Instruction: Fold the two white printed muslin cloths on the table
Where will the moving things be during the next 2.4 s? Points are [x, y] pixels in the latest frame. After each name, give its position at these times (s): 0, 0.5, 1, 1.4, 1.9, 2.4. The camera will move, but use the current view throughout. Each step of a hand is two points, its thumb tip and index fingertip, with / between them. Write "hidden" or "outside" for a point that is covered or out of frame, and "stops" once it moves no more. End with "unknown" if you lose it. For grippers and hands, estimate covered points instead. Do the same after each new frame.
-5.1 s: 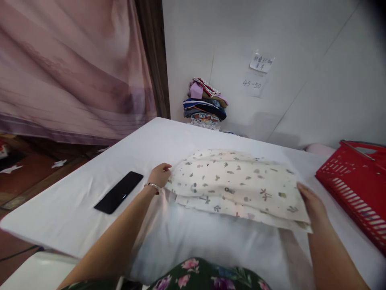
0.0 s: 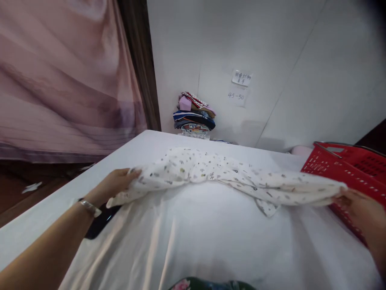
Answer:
white printed muslin cloth: [224, 172] [230, 177] [229, 203] [225, 201] [224, 208] [227, 215]
left hand: [142, 171]/[137, 179] [109, 155]/[108, 151] [159, 168]/[158, 167] [206, 174]/[209, 172] [192, 188]/[195, 189] [164, 219]/[176, 215]

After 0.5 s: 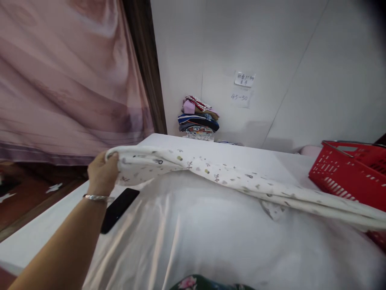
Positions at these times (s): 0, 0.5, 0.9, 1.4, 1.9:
white printed muslin cloth: [232, 177] [231, 203] [229, 202] [226, 208] [228, 215]
left hand: [119, 157]/[118, 154] [164, 169]/[163, 168] [210, 175]/[213, 173] [195, 188]/[198, 189] [168, 216]/[179, 213]

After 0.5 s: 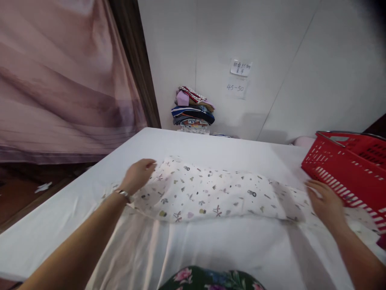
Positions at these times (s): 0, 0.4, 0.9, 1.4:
white printed muslin cloth: [226, 196] [224, 194] [221, 201] [223, 208]
left hand: [156, 165]/[156, 163] [205, 168]/[208, 166] [190, 183]/[193, 184] [161, 213]/[172, 209]
right hand: [309, 189]/[304, 186] [249, 176]/[247, 174] [262, 266]/[249, 254] [258, 258]/[252, 258]

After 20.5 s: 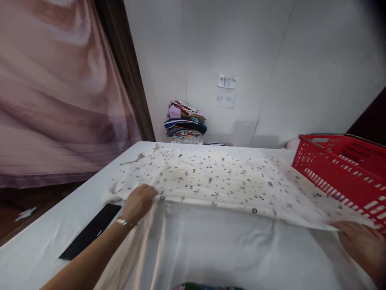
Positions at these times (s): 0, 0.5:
white printed muslin cloth: [226, 181] [195, 201]
left hand: [149, 199]/[158, 200] [156, 211]/[168, 205]

